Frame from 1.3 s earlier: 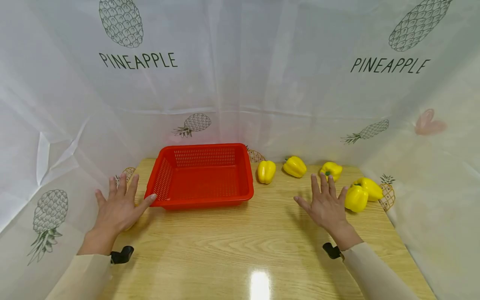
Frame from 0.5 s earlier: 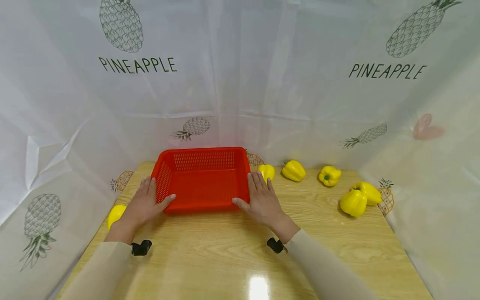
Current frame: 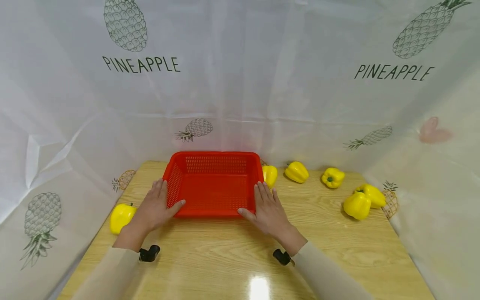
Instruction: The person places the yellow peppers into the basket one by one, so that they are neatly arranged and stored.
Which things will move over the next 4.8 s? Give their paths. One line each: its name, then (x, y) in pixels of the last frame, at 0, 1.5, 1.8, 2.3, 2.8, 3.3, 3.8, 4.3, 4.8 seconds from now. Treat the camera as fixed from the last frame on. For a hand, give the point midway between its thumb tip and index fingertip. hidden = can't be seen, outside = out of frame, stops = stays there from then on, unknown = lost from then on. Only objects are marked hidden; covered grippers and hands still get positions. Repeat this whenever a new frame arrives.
red plastic basket: (214, 185) (226, 201) (227, 203) stops
yellow bell pepper: (269, 176) (269, 176) (269, 176) (269, 176) (269, 176) (269, 176) (269, 176) (280, 173) (279, 174)
left hand: (173, 193) (183, 215) stops
right hand: (249, 199) (267, 221) (268, 223) (270, 226) (286, 201) (293, 179) (281, 178) (275, 179) (274, 179)

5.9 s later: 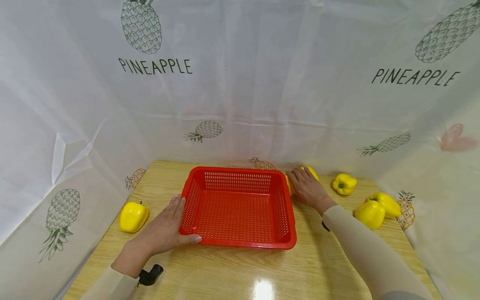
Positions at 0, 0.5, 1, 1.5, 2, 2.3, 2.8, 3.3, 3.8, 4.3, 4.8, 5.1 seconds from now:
red plastic basket: (238, 208) (238, 208) (238, 208) (238, 208) (240, 207) (241, 207) (245, 208) stops
yellow bell pepper: (291, 183) (292, 183) (299, 189) (300, 190) (302, 187) (304, 184) (305, 177) (295, 174) (276, 173) (254, 177) (239, 183) (233, 186)
right hand: (292, 185) (293, 183) (301, 190) (303, 193) (305, 189) (308, 185) (310, 177) (298, 174) (278, 174) (256, 176) (240, 185) (235, 189)

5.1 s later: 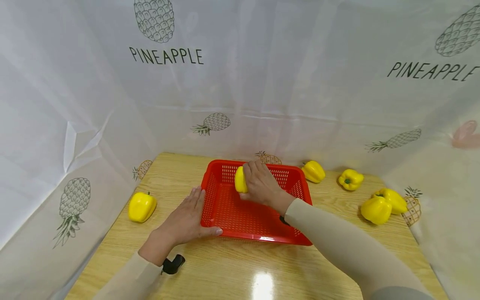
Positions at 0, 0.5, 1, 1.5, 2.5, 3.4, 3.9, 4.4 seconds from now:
yellow bell pepper: (243, 179) (235, 184) (230, 187) (229, 187) (225, 188) (225, 188) (226, 188) (231, 189)
right hand: (243, 182) (234, 186) (230, 190) (228, 190) (223, 189) (222, 188) (224, 186) (231, 187)

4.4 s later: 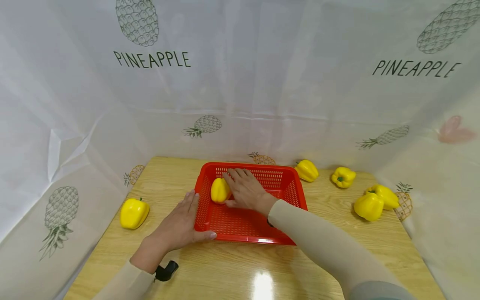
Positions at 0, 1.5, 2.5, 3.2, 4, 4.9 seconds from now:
yellow bell pepper: (368, 207) (368, 207) (368, 205) (362, 208) (359, 213) (357, 215)
right hand: (224, 189) (303, 174) (374, 202) (366, 210) (364, 219) (360, 221)

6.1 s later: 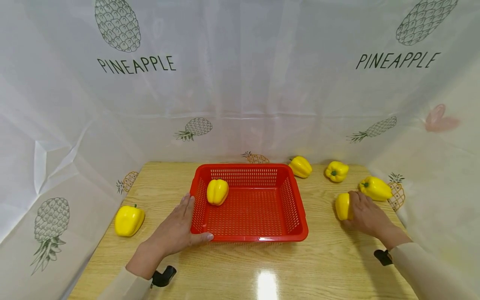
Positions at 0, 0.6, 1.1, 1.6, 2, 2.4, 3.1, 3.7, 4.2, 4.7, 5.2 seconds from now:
yellow bell pepper: (345, 206) (341, 200) (336, 194) (327, 186) (321, 182) (314, 176) (280, 168) (251, 178) (243, 187) (242, 191) (240, 191)
right hand: (351, 212) (349, 205) (342, 197) (334, 189) (328, 185) (319, 179) (283, 171) (253, 180) (245, 190) (243, 193) (242, 193)

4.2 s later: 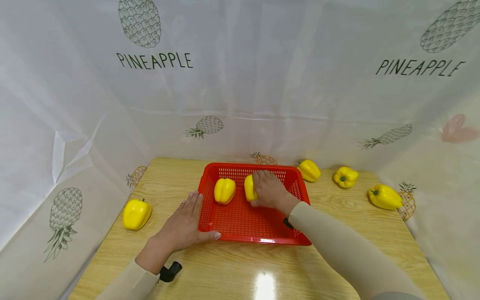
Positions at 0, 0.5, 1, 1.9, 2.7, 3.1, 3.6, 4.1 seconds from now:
right hand: (253, 191) (251, 194) (250, 194) (247, 193) (264, 175) (291, 162) (315, 162) (313, 168)

